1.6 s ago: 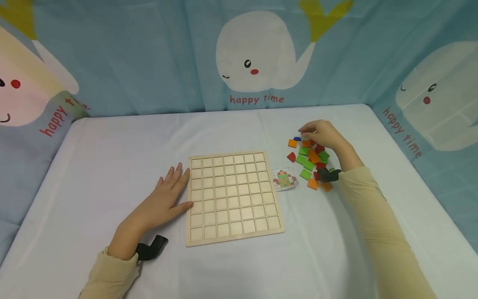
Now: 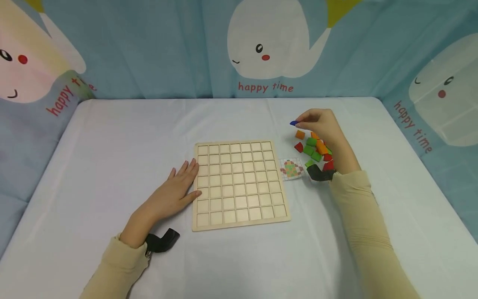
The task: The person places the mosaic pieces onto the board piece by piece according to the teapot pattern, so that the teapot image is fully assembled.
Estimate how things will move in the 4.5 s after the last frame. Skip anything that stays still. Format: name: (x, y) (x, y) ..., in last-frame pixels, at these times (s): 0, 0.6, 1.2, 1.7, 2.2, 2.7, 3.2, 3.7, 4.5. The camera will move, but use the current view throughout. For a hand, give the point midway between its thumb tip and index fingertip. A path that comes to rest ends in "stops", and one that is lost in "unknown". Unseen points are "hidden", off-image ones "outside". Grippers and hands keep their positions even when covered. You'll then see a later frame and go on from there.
blue semicircle tile: (294, 123) (250, 141) (235, 150) stops
right hand: (292, 122) (248, 141) (232, 149) (232, 151) (237, 144) (283, 125) (308, 128) (298, 143) (295, 148)

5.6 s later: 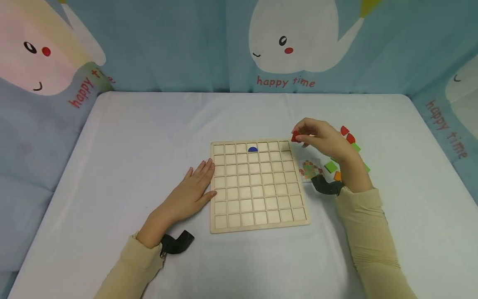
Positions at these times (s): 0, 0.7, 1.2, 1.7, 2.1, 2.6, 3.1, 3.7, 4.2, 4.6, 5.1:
red quarter-circle tile: (296, 137) (242, 157) stops
right hand: (291, 137) (237, 156) (234, 158) (237, 155) (256, 147) (260, 145) (249, 147) (268, 141) (304, 140) (326, 140) (344, 144)

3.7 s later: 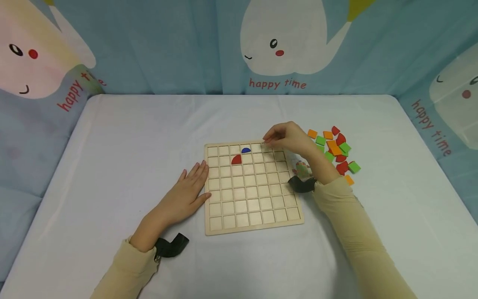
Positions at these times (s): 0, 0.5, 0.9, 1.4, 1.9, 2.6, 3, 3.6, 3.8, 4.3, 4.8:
orange square tile: (335, 150) (335, 150) (335, 150) (335, 150) (336, 151) (336, 150) (332, 144) (308, 142) (295, 146) (268, 149) (249, 159)
right hand: (261, 142) (296, 140) (318, 140) (335, 144) (333, 149) (332, 151) (330, 144) (306, 141) (293, 144) (264, 147) (246, 156)

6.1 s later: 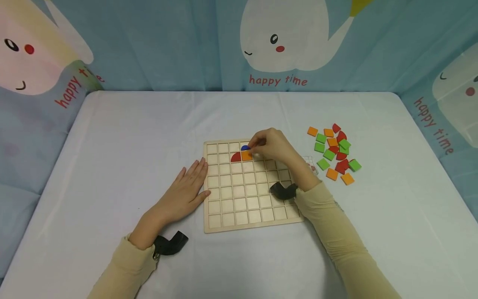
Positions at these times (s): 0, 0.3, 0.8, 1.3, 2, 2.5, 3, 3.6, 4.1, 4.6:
red quarter-circle tile: (341, 136) (341, 136) (341, 136) (341, 136) (341, 136) (341, 136) (341, 136) (342, 136) (340, 128) (320, 124)
right hand: (245, 150) (252, 144) (283, 139) (307, 138) (338, 133) (346, 134) (340, 132) (339, 134) (339, 125) (320, 122)

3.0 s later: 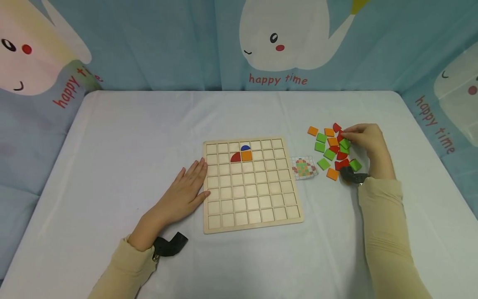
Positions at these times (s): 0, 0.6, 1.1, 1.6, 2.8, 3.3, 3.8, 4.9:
red quarter-circle tile: (341, 136) (342, 135) (341, 128) (321, 124) (259, 150) (257, 153) stops
right hand: (341, 132) (340, 133) (340, 124) (320, 122) (255, 149) (253, 152) (251, 152) (251, 149)

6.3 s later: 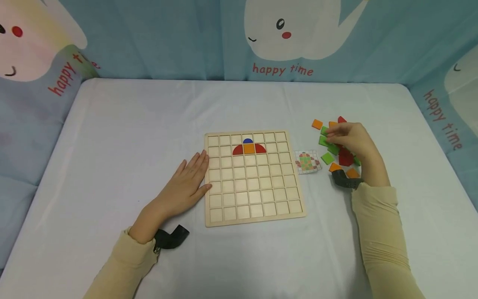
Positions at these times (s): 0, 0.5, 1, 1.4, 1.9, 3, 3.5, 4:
green square tile: (323, 141) (323, 143) (324, 142) (321, 142) (315, 139) (253, 150) (242, 157) (238, 160)
right hand: (323, 136) (320, 142) (321, 143) (322, 140) (314, 138) (248, 149) (238, 156) (237, 158)

